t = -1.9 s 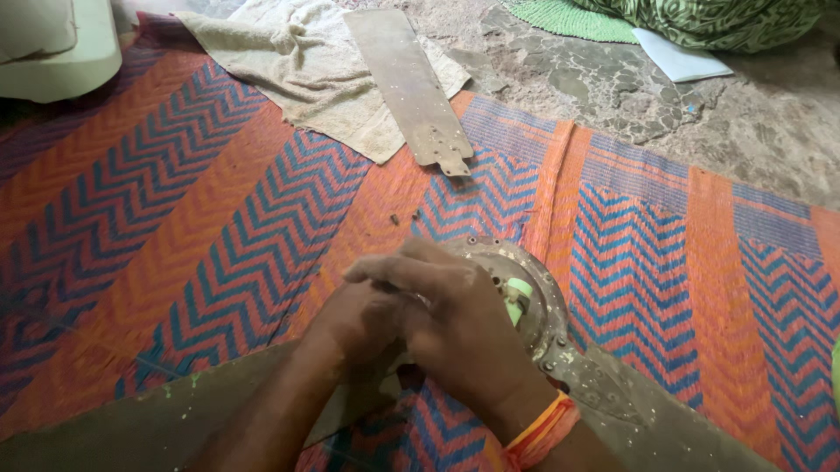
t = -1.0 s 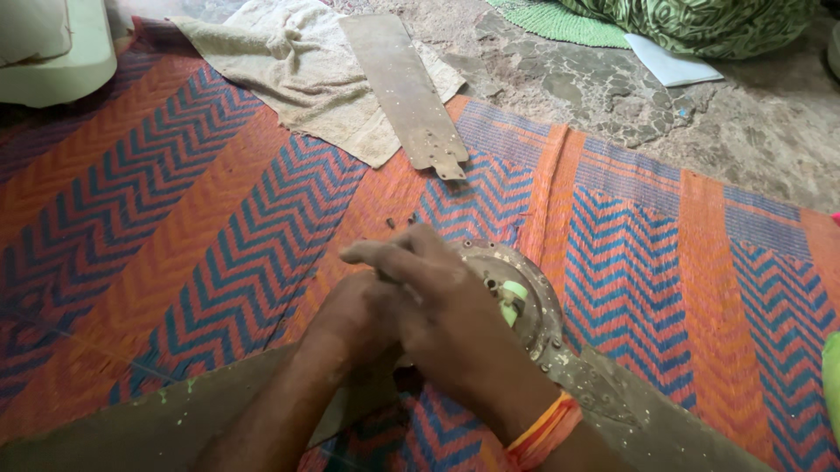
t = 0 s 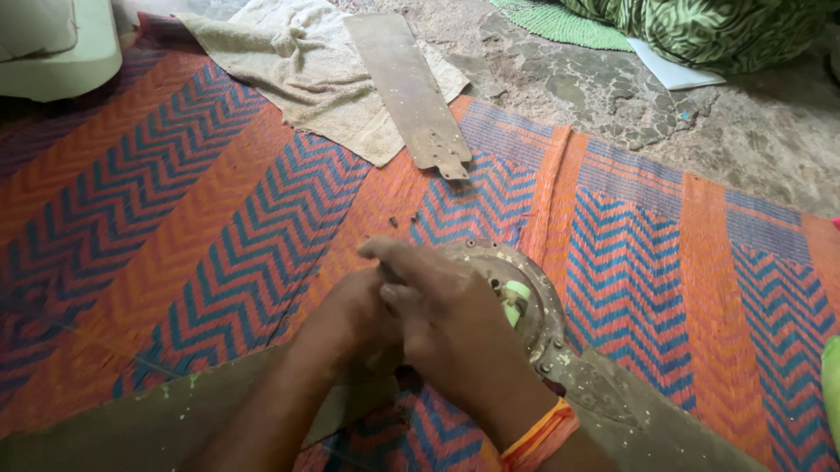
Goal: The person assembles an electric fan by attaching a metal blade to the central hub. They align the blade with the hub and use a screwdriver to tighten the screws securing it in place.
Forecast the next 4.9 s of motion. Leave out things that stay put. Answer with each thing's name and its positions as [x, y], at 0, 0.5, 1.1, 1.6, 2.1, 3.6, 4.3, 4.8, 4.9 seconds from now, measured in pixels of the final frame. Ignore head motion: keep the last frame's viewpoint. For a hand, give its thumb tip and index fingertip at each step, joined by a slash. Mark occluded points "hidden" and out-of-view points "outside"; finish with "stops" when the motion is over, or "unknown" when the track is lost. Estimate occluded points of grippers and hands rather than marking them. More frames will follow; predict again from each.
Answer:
left hand: [420, 317]/[421, 293] [414, 322]/[407, 306] [410, 312]/[411, 294] [410, 321]/[415, 302] [408, 327]/[411, 303] [421, 324]/[415, 294] [416, 319]/[409, 298] [417, 316]/[415, 298] [417, 318]/[411, 290]
right hand: [391, 294]/[368, 247] [409, 287]/[386, 255] [391, 300]/[344, 267] [398, 290]/[366, 255] [389, 294]/[369, 256] [398, 287]/[377, 250] [395, 299]/[381, 243] [398, 294]/[374, 241] [400, 294]/[372, 239]

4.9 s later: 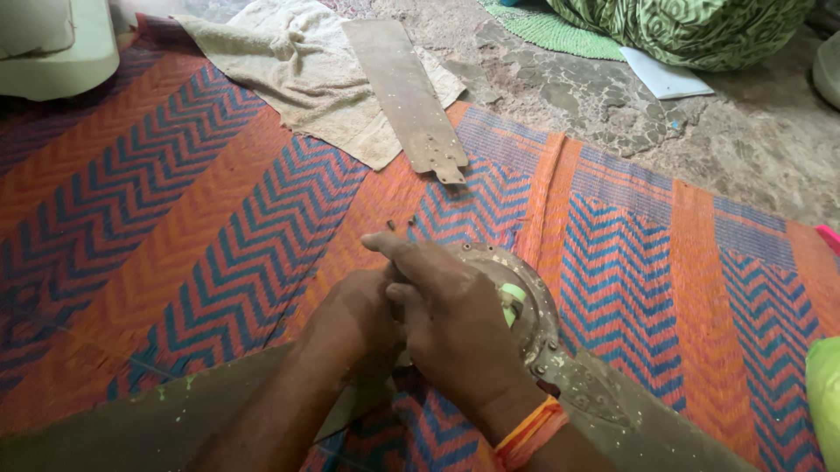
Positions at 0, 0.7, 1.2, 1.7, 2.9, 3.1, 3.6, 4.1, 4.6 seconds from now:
green-handled screwdriver: [396, 274] [393, 280] [394, 274] [397, 279] hidden hidden hidden [422, 313] [421, 315]
left hand: [413, 317]/[407, 289] [413, 316]/[409, 290] [408, 346]/[409, 292] [415, 310]/[413, 299] [438, 336]/[448, 319] [432, 341]/[443, 322] [420, 343]/[431, 319] [417, 343]/[417, 329] [423, 344]/[419, 323]
right hand: [398, 292]/[371, 238] [372, 299]/[358, 248] [377, 291]/[359, 238] [383, 294]/[362, 254] [392, 342]/[393, 281] [411, 331]/[379, 284] [395, 338]/[397, 297] [403, 330]/[417, 296] [421, 341]/[408, 282]

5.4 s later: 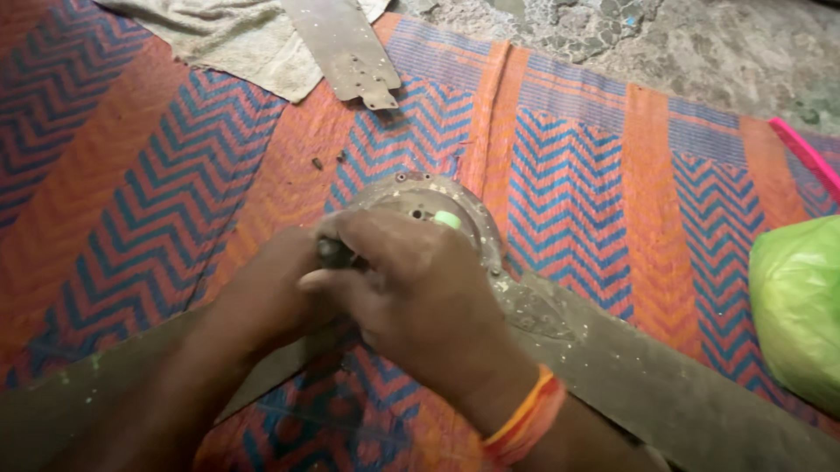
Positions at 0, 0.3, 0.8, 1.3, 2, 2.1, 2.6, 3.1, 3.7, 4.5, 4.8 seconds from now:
green-handled screwdriver: [333, 253] [342, 242] [342, 244] [341, 252] [336, 254] [325, 254] [328, 252] [341, 256] [350, 265] [351, 252] [342, 261]
left hand: [358, 288]/[353, 266] [367, 271]/[371, 250] [361, 277]/[363, 264] [375, 296]/[375, 271] [364, 281]/[364, 268] [361, 269]/[357, 250] [366, 275]/[363, 255] [353, 296]/[357, 276] [366, 275]/[356, 272] [367, 286]/[362, 270] [363, 283]/[349, 270]
right hand: [310, 283]/[326, 241] [336, 272]/[335, 210] [325, 269]/[334, 215] [312, 267]/[348, 245] [310, 278]/[342, 245] [314, 271]/[335, 244] [323, 269]/[323, 241] [335, 254]/[334, 230] [343, 268]/[336, 246] [342, 273]/[335, 244] [298, 275]/[320, 251]

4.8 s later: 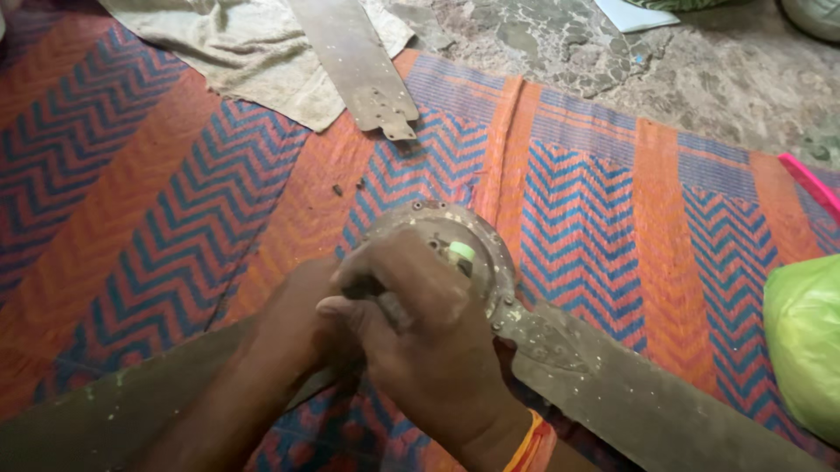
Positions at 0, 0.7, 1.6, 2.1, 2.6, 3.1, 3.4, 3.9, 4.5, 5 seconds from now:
green-handled screwdriver: [362, 287] [345, 291] [345, 289] [346, 288] [352, 277] [439, 341] [393, 388] stops
red-handled screwdriver: hidden hidden hidden hidden hidden [551, 435] [501, 386] [519, 311] [547, 199] [579, 182]
left hand: [380, 309]/[367, 295] [372, 319]/[371, 292] [378, 304]/[375, 289] [371, 319]/[374, 309] [384, 318]/[382, 297] [367, 374]/[368, 362] [363, 408]/[368, 386] [423, 364]/[393, 380] [434, 238]/[444, 250] [518, 281]/[511, 278]
right hand: [327, 303]/[349, 280] [323, 301]/[310, 261] [342, 303]/[301, 289] [346, 298]/[307, 254] [355, 301]/[325, 258] [464, 345]/[446, 322] [500, 442]/[491, 444] [467, 446]/[468, 445] [563, 217]/[585, 196] [565, 172]/[594, 83]

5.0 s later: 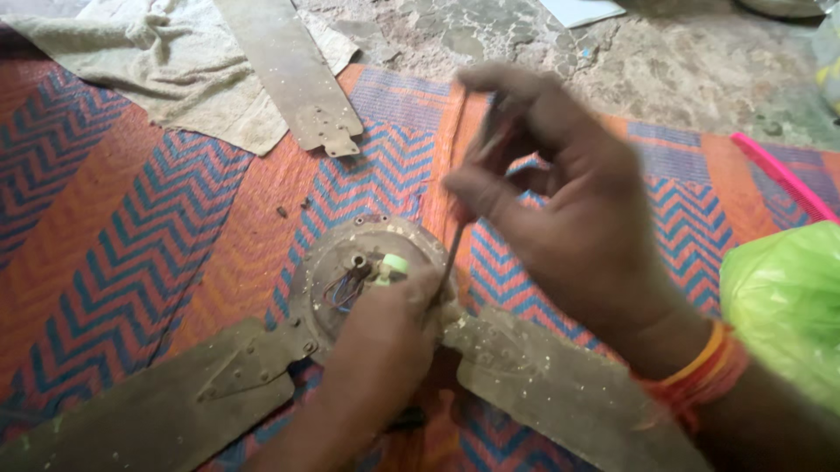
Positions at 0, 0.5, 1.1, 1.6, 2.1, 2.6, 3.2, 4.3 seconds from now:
red-handled screwdriver: [472, 197] [450, 226] [448, 239] [454, 247] [453, 258] [459, 271] [461, 256] [478, 266]
left hand: [451, 299]/[447, 295] [453, 346]/[439, 323] [461, 345]/[441, 312] [445, 337]/[441, 321] [457, 335]/[447, 316] [454, 345]/[455, 309] [448, 331]/[455, 307] [461, 341]/[461, 314]
right hand: [457, 188]/[470, 92] [416, 242]/[415, 173] [396, 270]/[419, 211] [430, 260]/[449, 222] [454, 280]/[436, 253] [467, 286]/[440, 259] [446, 280]/[428, 243] [474, 292]/[460, 261]

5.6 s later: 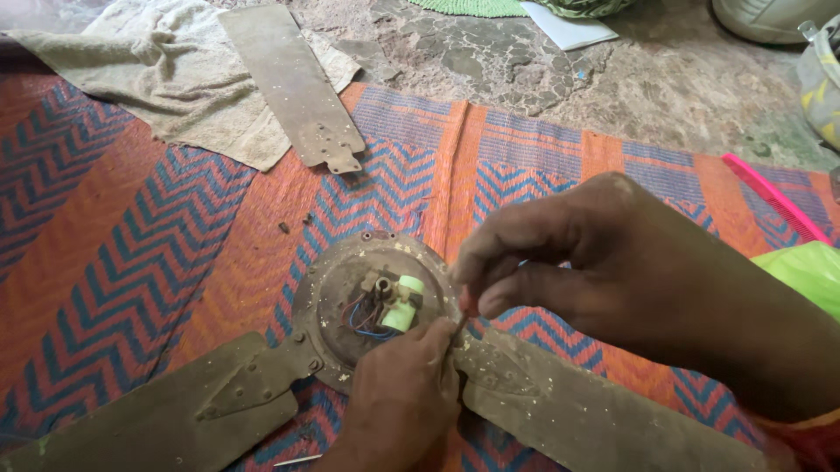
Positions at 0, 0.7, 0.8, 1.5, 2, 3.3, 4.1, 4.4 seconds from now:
red-handled screwdriver: [469, 302] [448, 284] [440, 286] [454, 264] [466, 250] [472, 265] [482, 246] [478, 267]
left hand: [455, 355]/[455, 329] [454, 356]/[457, 319] [454, 351]/[454, 321] [452, 353]/[447, 325] [453, 334]/[444, 328] [462, 329]/[458, 297] [458, 325]/[456, 316] [455, 326]/[452, 321]
right hand: [488, 303]/[468, 292] [444, 318]/[430, 300] [441, 315]/[427, 299] [445, 295]/[438, 280] [465, 250]/[464, 202] [470, 262]/[463, 211] [456, 270]/[499, 240] [480, 248]/[478, 223]

